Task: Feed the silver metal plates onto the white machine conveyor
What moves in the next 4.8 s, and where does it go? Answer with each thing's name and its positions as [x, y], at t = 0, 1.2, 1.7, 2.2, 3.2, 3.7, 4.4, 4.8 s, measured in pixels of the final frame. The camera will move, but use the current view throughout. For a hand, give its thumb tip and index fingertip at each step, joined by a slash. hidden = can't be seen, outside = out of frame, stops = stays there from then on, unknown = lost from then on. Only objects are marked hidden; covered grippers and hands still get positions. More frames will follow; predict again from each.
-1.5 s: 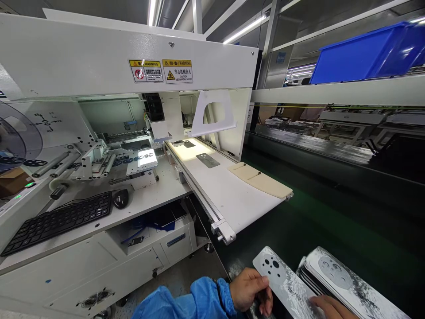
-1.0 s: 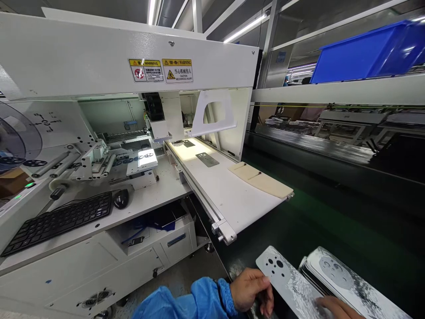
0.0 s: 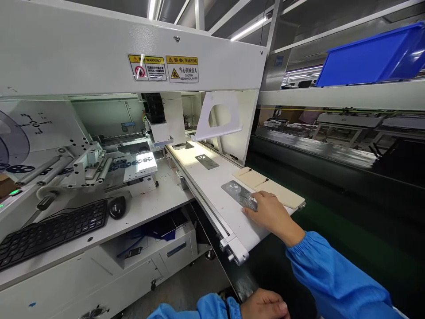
silver metal plate: [241, 195] [239, 186] stops
left hand: [281, 303]/outside [278, 302]/outside [278, 299]/outside [282, 303]/outside [286, 307]/outside [285, 306]/outside outside outside/[287, 314]
right hand: [246, 207]/[252, 197] [232, 209]/[239, 197] [261, 237]/[259, 218] outside outside outside outside outside

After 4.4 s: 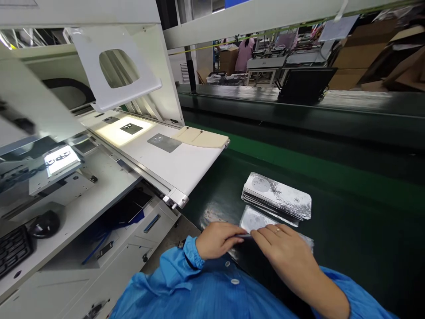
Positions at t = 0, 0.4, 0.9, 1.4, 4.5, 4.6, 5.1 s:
small bunch of silver plates: [248, 236] [234, 212] [222, 208] [223, 203] [246, 220] [251, 233] [236, 201]
left hand: [243, 243]/[249, 231] [224, 217]/[223, 217] [226, 217]/[222, 204] [229, 217]/[229, 201] [244, 236]/[254, 231] [245, 246]/[260, 243] [231, 243]/[247, 212]
right hand: [265, 235]/[256, 240] [250, 201]/[248, 197] [242, 196]/[226, 197] [235, 187]/[226, 190] [305, 281]/[295, 258] [282, 256]/[268, 236] [256, 202]/[260, 196]

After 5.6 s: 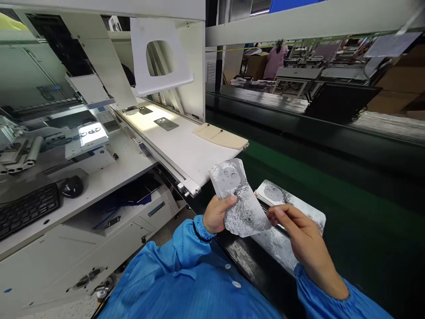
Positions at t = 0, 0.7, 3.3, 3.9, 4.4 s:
small bunch of silver plates: [236, 199] [230, 213] [238, 217] [229, 202] [232, 196]
silver metal plate: hidden [196, 144] [185, 133] stops
left hand: [237, 196]/[243, 188] [227, 205]/[239, 211] [244, 233]/[251, 211] [226, 199]/[242, 201] [235, 195]/[235, 185]
right hand: [271, 207]/[267, 214] [217, 146]/[224, 158] [232, 213]/[232, 197] [256, 198]/[251, 197] [245, 205]/[252, 213]

